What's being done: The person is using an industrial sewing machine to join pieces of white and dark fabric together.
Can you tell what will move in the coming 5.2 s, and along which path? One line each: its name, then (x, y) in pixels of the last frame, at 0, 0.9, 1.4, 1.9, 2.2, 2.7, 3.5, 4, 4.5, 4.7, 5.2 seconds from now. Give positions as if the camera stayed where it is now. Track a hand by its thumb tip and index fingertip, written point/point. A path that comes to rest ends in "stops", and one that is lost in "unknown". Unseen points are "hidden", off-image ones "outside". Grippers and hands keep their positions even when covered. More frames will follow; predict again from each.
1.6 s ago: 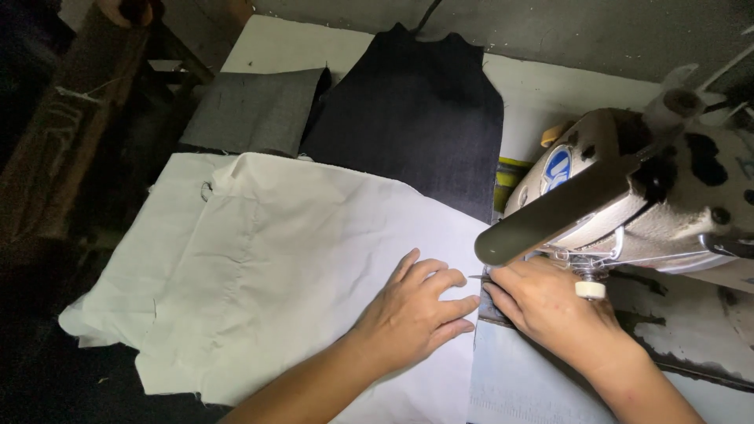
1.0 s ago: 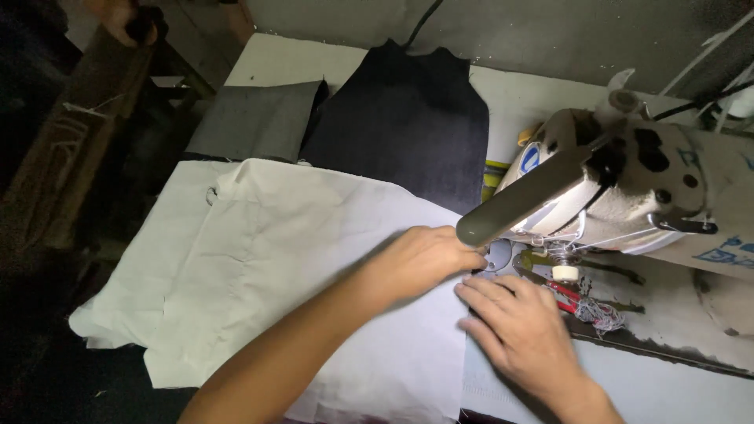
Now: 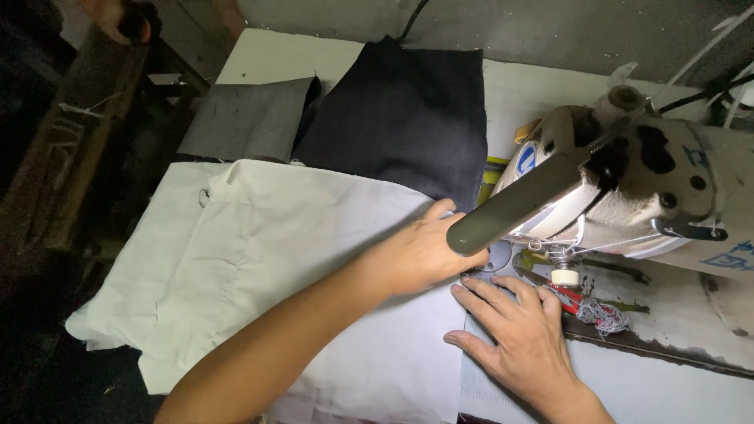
dark denim garment with white lining: (316, 241) (322, 238) (334, 227) (333, 217) (330, 238) (329, 242) (325, 222) (327, 218) (326, 197) (328, 192) (329, 178)
left hand: (447, 249)/(459, 265) (444, 278)/(461, 258) (453, 259)/(472, 245) (454, 249)/(474, 230) (441, 340)/(458, 350) (341, 304)/(351, 269) (473, 367)/(465, 345) (452, 337)/(450, 336) (455, 297)/(468, 286) (456, 280)/(472, 268) (453, 237)/(463, 231)
right hand: (449, 337)/(458, 292) (516, 314)/(476, 282) (538, 301)/(489, 261) (533, 301)/(490, 258) (530, 341)/(495, 325) (509, 387)/(482, 375) (522, 334)/(487, 319) (527, 341)/(486, 327) (536, 309)/(490, 289) (542, 302)/(494, 271) (553, 313)/(557, 285)

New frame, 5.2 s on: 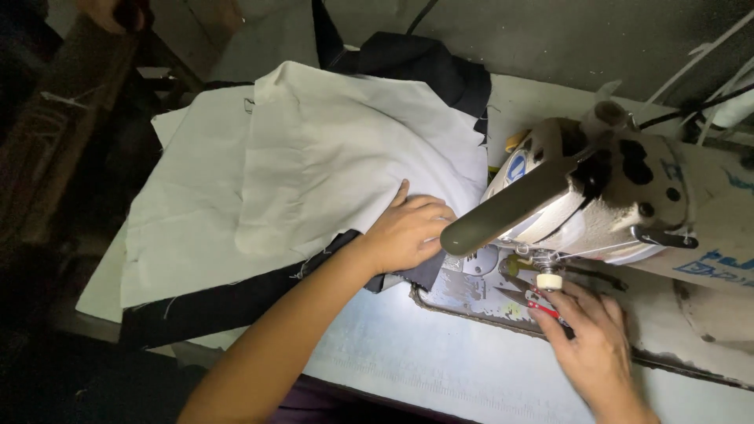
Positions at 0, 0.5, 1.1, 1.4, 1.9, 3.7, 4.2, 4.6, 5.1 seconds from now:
dark denim garment with white lining: (324, 177) (313, 191) (294, 285) (306, 261) (282, 277) outside (366, 404) (387, 371) (402, 367)
red thread snips: (541, 304) (547, 316) (545, 324) (659, 342) stops
left hand: (444, 239)/(453, 233) (403, 221)/(392, 206) (371, 368)/(379, 348) (319, 246)/(311, 181) (283, 240)/(237, 203) outside (214, 256)/(219, 216) (501, 315)/(503, 306) (545, 330)/(530, 326)
right hand: (537, 315)/(541, 287) (535, 315)/(547, 307) (524, 321)/(542, 324) (602, 347)/(635, 328) (450, 378)/(432, 349) outside/(565, 405) (584, 387)/(605, 385) (566, 326)/(618, 370) (565, 346)/(565, 334)

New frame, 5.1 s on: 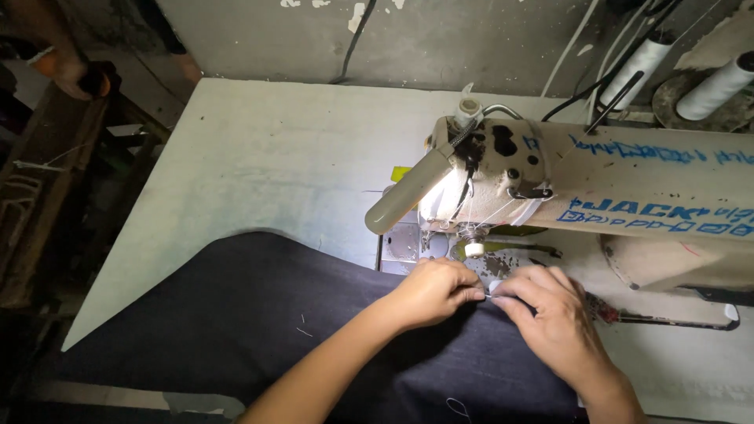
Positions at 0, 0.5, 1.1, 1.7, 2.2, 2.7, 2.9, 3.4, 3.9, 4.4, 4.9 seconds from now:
dark denim garment with white lining: (365, 347) (372, 349) (361, 332) (369, 339) (372, 371) (375, 355) (379, 356) (412, 381) (389, 363) (387, 368) (376, 348)
left hand: (482, 294)/(472, 294) (366, 296)/(352, 285) (438, 357)/(449, 313) (376, 285)/(368, 272) (382, 317)/(330, 335) (380, 284)/(368, 272) (341, 302)/(305, 290) (414, 370)/(401, 371) (403, 288)/(396, 286) (416, 315)/(382, 324) (407, 274)/(384, 281)
right hand: (496, 302)/(495, 292) (500, 303)/(511, 321) (513, 260)/(530, 254) (443, 270)/(430, 278) (416, 307)/(419, 311) (411, 292)/(406, 289) (410, 287)/(422, 307) (414, 291)/(412, 299) (416, 289)/(413, 296) (413, 288)/(413, 289) (415, 283)/(412, 282)

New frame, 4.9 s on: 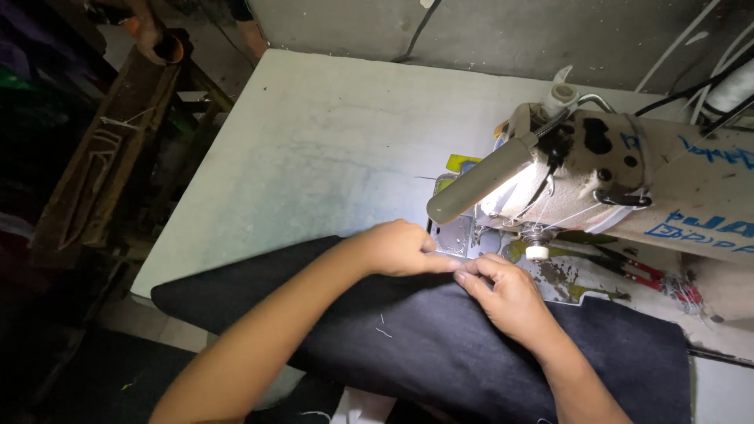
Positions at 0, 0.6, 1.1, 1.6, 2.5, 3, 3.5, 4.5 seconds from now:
dark denim garment with white lining: (412, 336) (415, 333) (415, 329) (396, 308) (411, 294) (400, 297) (398, 301) (336, 228)
left hand: (455, 266)/(428, 269) (459, 263)/(456, 254) (434, 238)/(439, 249) (474, 306)/(480, 262) (390, 304)/(409, 306) (304, 365)/(279, 354) (308, 378)/(282, 381) (451, 252)/(443, 255)
right hand: (460, 276)/(457, 274) (465, 274)/(459, 271) (481, 279)/(473, 270) (521, 281)/(497, 270) (524, 253)/(497, 247) (518, 253)/(496, 242) (522, 256)/(500, 245) (460, 317)/(452, 293)

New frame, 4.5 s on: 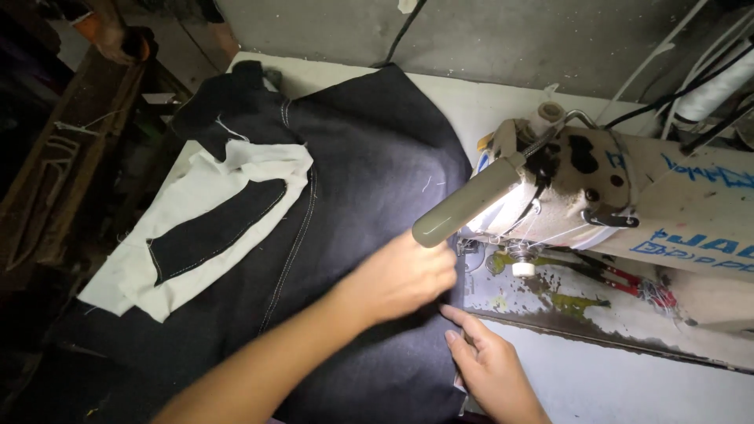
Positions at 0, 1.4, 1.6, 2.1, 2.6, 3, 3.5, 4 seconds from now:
dark denim garment with white lining: (318, 247) (306, 262) (316, 253) (302, 256) (300, 251) (296, 259) (302, 243) (302, 240)
left hand: (439, 271)/(431, 274) (286, 228)/(282, 207) (279, 221)/(278, 214) (333, 236)/(343, 241) (432, 304)/(457, 285) (433, 333)/(455, 317) (433, 283)/(454, 269) (439, 326)/(452, 317)
right hand: (450, 336)/(440, 309) (451, 356)/(467, 333) (452, 354)/(460, 340) (447, 357)/(443, 335) (440, 359)/(437, 334) (455, 374)/(453, 347) (454, 325)/(454, 301) (469, 336)/(469, 313)

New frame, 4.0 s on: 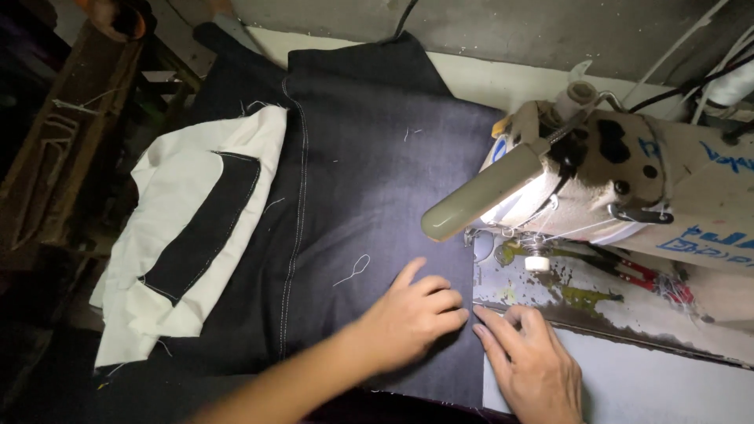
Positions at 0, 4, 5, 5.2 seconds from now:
dark denim garment with white lining: (306, 230) (309, 200) stops
left hand: (449, 322)/(462, 313) (447, 279)/(469, 256) (466, 303)/(478, 266) (466, 302)/(477, 263)
right hand: (479, 332)/(479, 309) (695, 293)/(683, 281) (567, 240)/(536, 219) (551, 205)/(523, 186)

